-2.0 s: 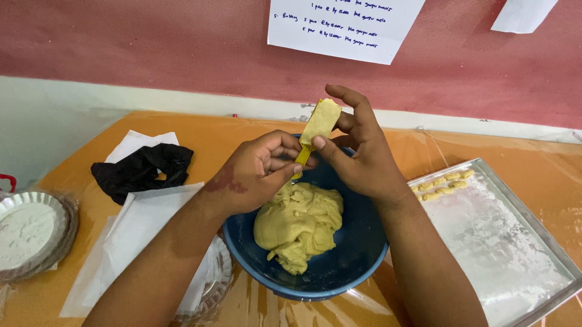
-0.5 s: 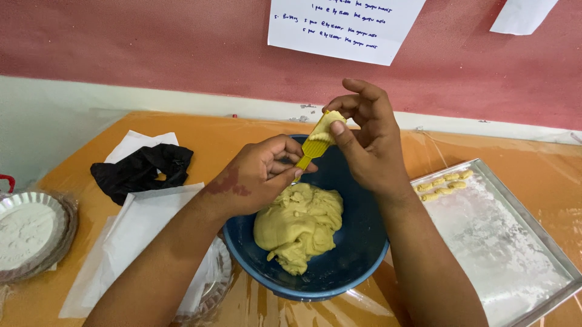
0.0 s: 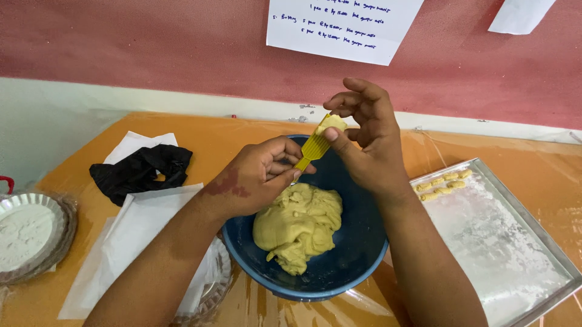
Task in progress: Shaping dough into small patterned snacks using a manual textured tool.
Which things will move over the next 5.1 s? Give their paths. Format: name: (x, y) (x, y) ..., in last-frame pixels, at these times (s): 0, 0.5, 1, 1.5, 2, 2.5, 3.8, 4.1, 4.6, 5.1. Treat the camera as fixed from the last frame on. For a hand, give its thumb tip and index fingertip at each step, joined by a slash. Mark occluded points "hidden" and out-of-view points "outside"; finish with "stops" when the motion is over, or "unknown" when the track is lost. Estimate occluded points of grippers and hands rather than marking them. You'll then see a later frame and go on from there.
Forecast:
yellow ridged plastic paddle: (315, 146) (313, 143) (316, 141) (315, 139) (312, 135) (309, 137) (302, 130) (282, 119) (281, 120) (278, 125)
small dough piece: (332, 125) (331, 123) (335, 112) (371, 94) outside (483, 180) (470, 184) stops
left hand: (299, 174)/(307, 161) (297, 172)/(305, 158) (298, 172)/(305, 158) (297, 170)/(303, 156) (297, 165)/(301, 152) (296, 168)/(301, 152) (295, 163)/(299, 137) (273, 141)/(278, 139) (267, 139)/(275, 135) (268, 148)/(272, 137)
right hand: (327, 127)/(349, 82) (318, 131)/(342, 89) (346, 112)/(347, 107) (373, 96)/(369, 88) outside (480, 182)/(481, 178) (490, 153)/(485, 157) (340, 207)/(335, 195) (271, 207)/(277, 186) (294, 167)/(282, 159)

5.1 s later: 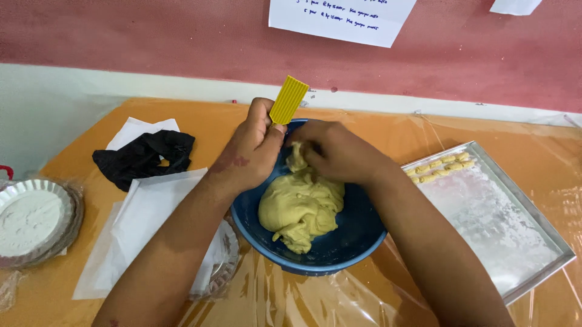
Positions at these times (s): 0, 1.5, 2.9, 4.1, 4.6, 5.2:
yellow ridged plastic paddle: (286, 105) (294, 121) (308, 148) (272, 126) stops
small dough piece: (296, 156) (303, 146) (347, 96) (307, 132) (311, 131) (299, 128)
left hand: (276, 129)/(280, 118) (310, 138)/(309, 127) (312, 156)/(315, 159) (301, 133)/(298, 131) (300, 131)/(298, 135) (300, 134)/(299, 122)
right hand: (301, 148)/(288, 141) (313, 137)/(308, 133) (341, 105)/(343, 80) (306, 136)/(302, 124) (310, 133)/(306, 123) (307, 136)/(302, 130)

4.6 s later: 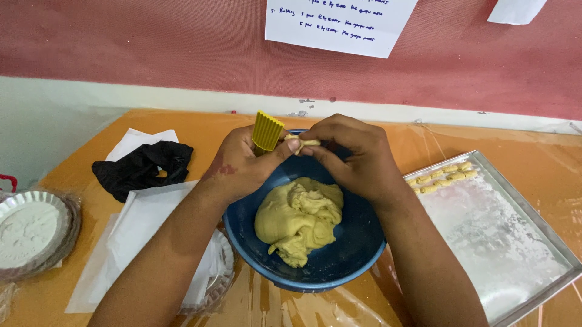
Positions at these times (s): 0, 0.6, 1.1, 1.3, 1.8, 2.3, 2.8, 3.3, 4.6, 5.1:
yellow ridged plastic paddle: (266, 134) (266, 136) (265, 135) (268, 133) (270, 142) (287, 158) (299, 183) (284, 120) (291, 141) (287, 147)
small dough piece: (305, 142) (292, 139) (297, 143) (300, 143) (333, 119) (320, 124) (312, 138) (314, 131) (305, 140) (305, 146)
left hand: (294, 142)/(293, 146) (294, 145)/(294, 133) (294, 144)/(295, 138) (296, 143)/(293, 148) (297, 152)/(292, 154) (304, 165)/(309, 161) (305, 215)/(293, 192) (289, 139)/(287, 123) (292, 144)/(290, 159) (299, 150)/(295, 158)
right hand: (303, 144)/(298, 134) (299, 147)/(294, 141) (298, 147)/(292, 137) (299, 145)/(288, 136) (328, 119)/(325, 112) (324, 126)/(311, 116) (314, 137)/(304, 130) (312, 137)/(302, 122) (304, 142)/(312, 115) (314, 133)/(303, 144)

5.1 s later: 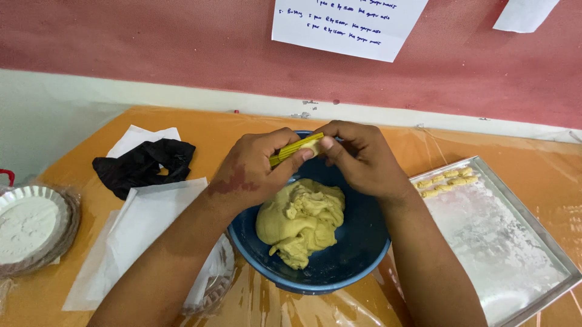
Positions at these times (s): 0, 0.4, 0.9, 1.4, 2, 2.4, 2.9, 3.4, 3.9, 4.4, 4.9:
yellow ridged plastic paddle: (293, 148) (291, 152) (288, 149) (288, 149) (294, 150) (293, 152) (306, 151) (289, 155) (288, 149) (290, 148) (291, 156)
left hand: (306, 151)/(300, 159) (301, 152)/(298, 162) (298, 141)/(288, 168) (303, 154)/(293, 160) (301, 151)/(293, 167) (300, 151)/(288, 170) (301, 140)/(280, 176) (302, 153)/(281, 171) (297, 151)/(289, 165) (297, 150)/(286, 167) (298, 151)/(280, 176)
right hand: (321, 135)/(309, 145) (317, 138)/(309, 142) (318, 140)/(307, 149) (318, 143)/(301, 129) (311, 148)/(308, 139) (316, 143)/(307, 143) (315, 145)/(308, 149) (321, 136)/(308, 145) (312, 151)/(304, 140) (326, 140)/(310, 137) (320, 142)/(309, 149)

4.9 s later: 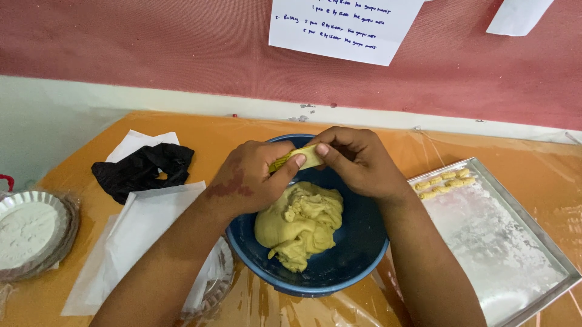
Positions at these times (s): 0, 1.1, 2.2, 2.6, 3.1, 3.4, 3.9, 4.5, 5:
yellow ridged plastic paddle: (289, 158) (293, 153) (294, 155) (292, 157) (295, 146) (298, 134) (309, 136) (312, 140) (306, 148)
small dough piece: (308, 156) (312, 149) (314, 151) (310, 153) (316, 146) (309, 149) (307, 159) (309, 162) (304, 170)
left hand: (296, 153)/(278, 178) (294, 154)/(290, 176) (301, 161)/(283, 178) (299, 164)/(285, 174) (299, 157)/(288, 143) (308, 160)/(298, 140) (303, 160)/(303, 145) (301, 167)/(303, 159) (298, 156)/(298, 150)
right hand: (318, 145)/(307, 151) (318, 148)/(311, 148) (317, 147)/(310, 142) (313, 150)/(304, 141) (318, 144)/(313, 147) (313, 149)/(309, 151) (310, 153)/(309, 138) (314, 149)/(316, 139) (305, 157)/(304, 153)

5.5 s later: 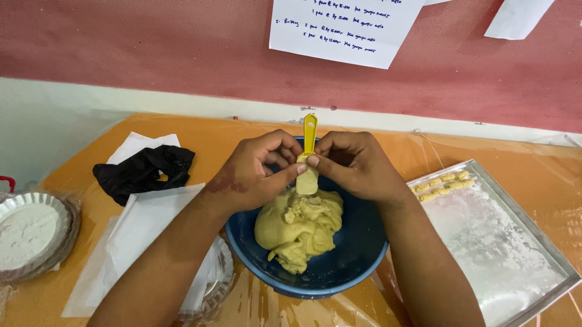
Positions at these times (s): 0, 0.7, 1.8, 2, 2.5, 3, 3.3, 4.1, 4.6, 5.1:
yellow ridged plastic paddle: (308, 153) (310, 155) (309, 144) (314, 138) (317, 135) (308, 143) (317, 140) (326, 134) (323, 137) (314, 142)
small dough piece: (306, 174) (303, 175) (306, 164) (308, 159) (310, 157) (299, 160) (306, 159) (315, 155) (310, 156) (303, 158)
left hand: (301, 167)/(299, 157) (300, 161)/(299, 168) (300, 160)/(295, 183) (311, 179)/(294, 190) (308, 176)/(300, 189) (305, 175)/(297, 187) (310, 173)/(300, 189) (313, 183)/(309, 191) (314, 185)/(304, 187) (303, 172)/(292, 185)
right hand: (309, 158)/(308, 162) (314, 152)/(315, 164) (318, 145)/(307, 147) (321, 141)/(311, 140) (323, 141)/(315, 137) (314, 148)/(309, 146) (319, 142)/(319, 141) (330, 134)/(328, 135) (325, 137)/(326, 137) (315, 145)/(320, 146)

